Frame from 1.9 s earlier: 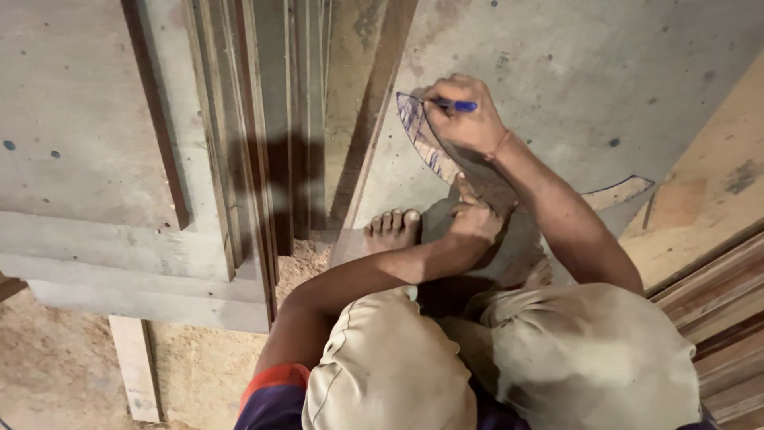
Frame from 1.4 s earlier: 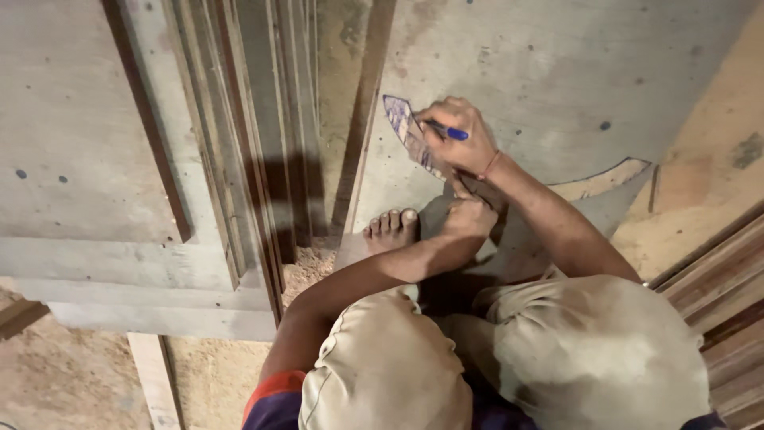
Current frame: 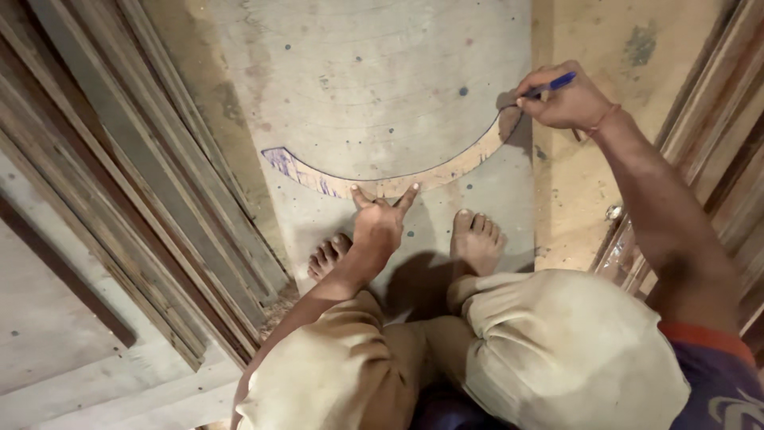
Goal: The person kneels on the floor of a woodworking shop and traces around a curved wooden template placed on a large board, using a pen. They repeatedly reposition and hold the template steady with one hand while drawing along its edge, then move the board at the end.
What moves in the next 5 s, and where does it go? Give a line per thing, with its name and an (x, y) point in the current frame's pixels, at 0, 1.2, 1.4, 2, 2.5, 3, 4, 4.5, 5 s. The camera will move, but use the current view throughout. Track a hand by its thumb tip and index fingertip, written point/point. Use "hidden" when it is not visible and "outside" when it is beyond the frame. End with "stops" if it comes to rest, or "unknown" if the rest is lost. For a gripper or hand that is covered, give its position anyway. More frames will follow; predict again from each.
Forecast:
blue pen: (543, 88) (560, 131) (559, 136) (454, 225) (372, 248) (302, 208) (528, 134) (522, 172) (528, 183)
curved wooden template: (392, 188) (402, 185) (399, 187) (411, 184) (420, 181) (434, 185) (402, 184) (402, 219) (403, 219)
left hand: (392, 221)/(413, 185) (386, 172)/(424, 180) (399, 175)/(427, 179) (421, 178)/(425, 180) (434, 175)/(437, 173) (432, 173)/(440, 171) (322, 169)/(294, 135) (326, 211)/(300, 183) (320, 216)/(281, 190)
right hand: (522, 102)/(518, 93) (537, 119)/(539, 111) (538, 124)/(541, 115) (451, 212)/(446, 193) (355, 230)/(340, 216) (290, 177)/(278, 165) (511, 123)/(532, 97) (504, 165)/(521, 143) (508, 174)/(528, 145)

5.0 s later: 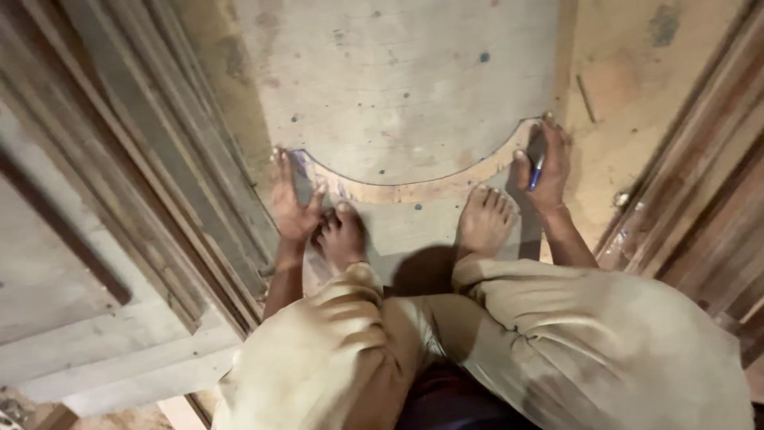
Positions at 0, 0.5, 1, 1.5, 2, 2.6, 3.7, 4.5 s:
blue pen: (540, 161) (542, 157) (539, 156) (534, 158) (530, 157) (323, 128) (392, 185) (554, 108)
curved wooden template: (409, 192) (424, 188) (411, 192) (418, 190) (425, 187) (434, 193) (436, 194) (411, 191)
left hand: (324, 185)/(285, 155) (325, 181)/(287, 153) (326, 182)/(289, 156) (376, 204)/(360, 179) (416, 233)/(417, 185) (423, 221)/(423, 181) (419, 232)/(413, 225) (385, 224)/(413, 189)
right hand: (520, 152)/(544, 122) (517, 150)/(542, 118) (512, 152)/(539, 125) (508, 149)/(541, 120) (509, 144)/(542, 113) (308, 140)/(301, 135) (383, 192)/(383, 187) (547, 115)/(539, 113)

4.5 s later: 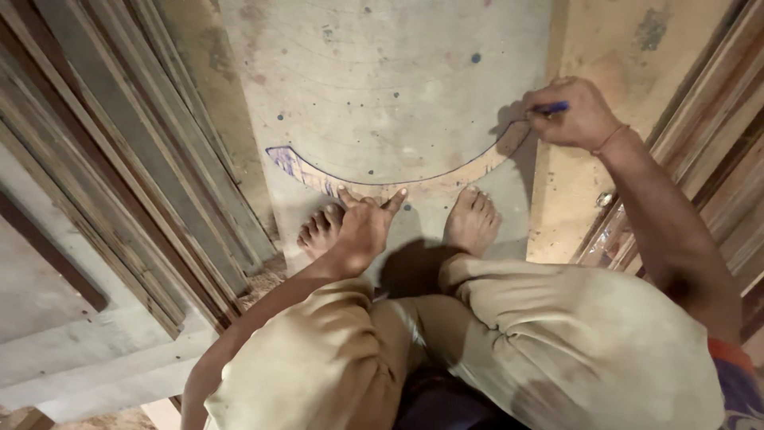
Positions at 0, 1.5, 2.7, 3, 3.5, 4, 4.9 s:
blue pen: (543, 109) (485, 223) (296, 204) (364, 207) (487, 211) (509, 270) (505, 195)
curved wooden template: (400, 190) (408, 187) (426, 188) (430, 185) (424, 182) (409, 185) (401, 183)
left hand: (373, 223)/(402, 188) (411, 190)/(414, 184) (433, 184)/(427, 174) (430, 180)/(435, 175) (436, 182)/(424, 173) (402, 176)/(422, 179) (394, 233)/(416, 224)
right hand: (536, 115)/(528, 113) (477, 215)/(476, 193) (288, 186)/(275, 162) (323, 209)/(309, 186) (475, 207)/(470, 193) (480, 262)/(474, 246) (497, 175)/(500, 162)

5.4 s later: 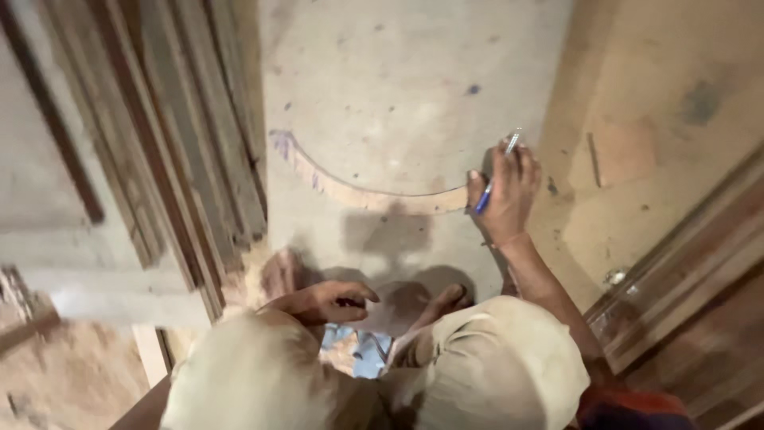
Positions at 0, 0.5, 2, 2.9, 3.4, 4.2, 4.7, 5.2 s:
blue pen: (497, 174) (525, 198) (529, 187) (514, 235) (531, 226) (526, 239) (529, 233) (535, 229)
curved wooden template: (392, 203) (409, 203) (405, 186) (394, 227) (417, 226) (396, 226) (407, 224) (421, 226)
left hand: (342, 309)/(348, 299) (299, 233)/(300, 222) (314, 147)/(293, 118) (308, 191)/(288, 169) (320, 189)/(294, 162) (316, 190)/(289, 163) (320, 188)/(295, 163) (411, 273)/(402, 234)
right hand: (472, 173)/(495, 146) (504, 184)/(529, 159) (519, 175)/(542, 156) (502, 219)/(519, 204) (508, 219)/(534, 199) stops

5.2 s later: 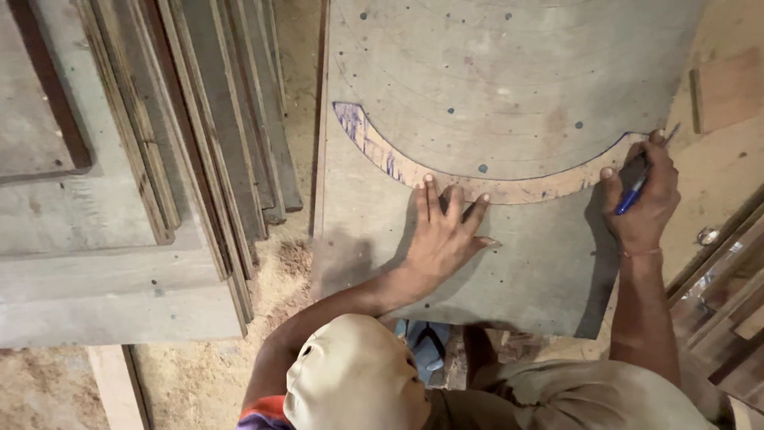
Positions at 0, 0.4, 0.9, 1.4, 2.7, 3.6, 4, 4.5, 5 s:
blue pen: (642, 179) (643, 192) (394, 60) (374, 74) (574, 175) (683, 118) (733, 155) (695, 166) (656, 178)
curved wooden template: (489, 191) (489, 191) (487, 185) (487, 184) (466, 191) (461, 191) (463, 190) (465, 185) (473, 185)
left hand: (490, 244)/(481, 196) (485, 253)/(485, 193) (478, 224)/(488, 186) (481, 224)/(482, 190) (476, 245)/(481, 194) (464, 244)/(473, 194) (441, 210)/(474, 190) (435, 172)/(468, 189) (479, 188)/(475, 175)
right hand: (607, 171)/(643, 148) (620, 160)/(659, 132) (370, 84)/(369, 79) (353, 91)/(352, 86) (561, 185)/(549, 177) (641, 133)/(642, 122) (687, 146)/(688, 143) (666, 150)/(666, 146) (639, 167)/(641, 164)

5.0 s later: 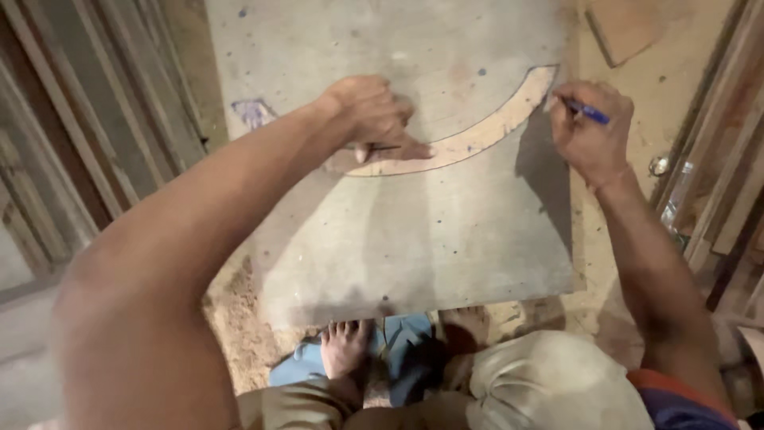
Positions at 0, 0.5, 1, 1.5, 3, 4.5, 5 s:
blue pen: (578, 107) (403, 207) (294, 152) (294, 156) (556, 156) stops
curved wooden template: (403, 160) (411, 154) (432, 144) (446, 139) (400, 207) (403, 204) (418, 199)
left hand: (408, 160)/(403, 150) (432, 153)/(390, 144) (445, 140)/(427, 127) (462, 136)/(445, 116) (297, 193)/(260, 162) (302, 195)/(260, 162) (304, 190)/(263, 158)
right hand: (559, 102)/(559, 98) (392, 195)/(385, 187) (279, 138)/(265, 131) (283, 153)/(275, 143) (534, 151)/(566, 118) (529, 150)/(559, 116) (534, 151)/(560, 123)

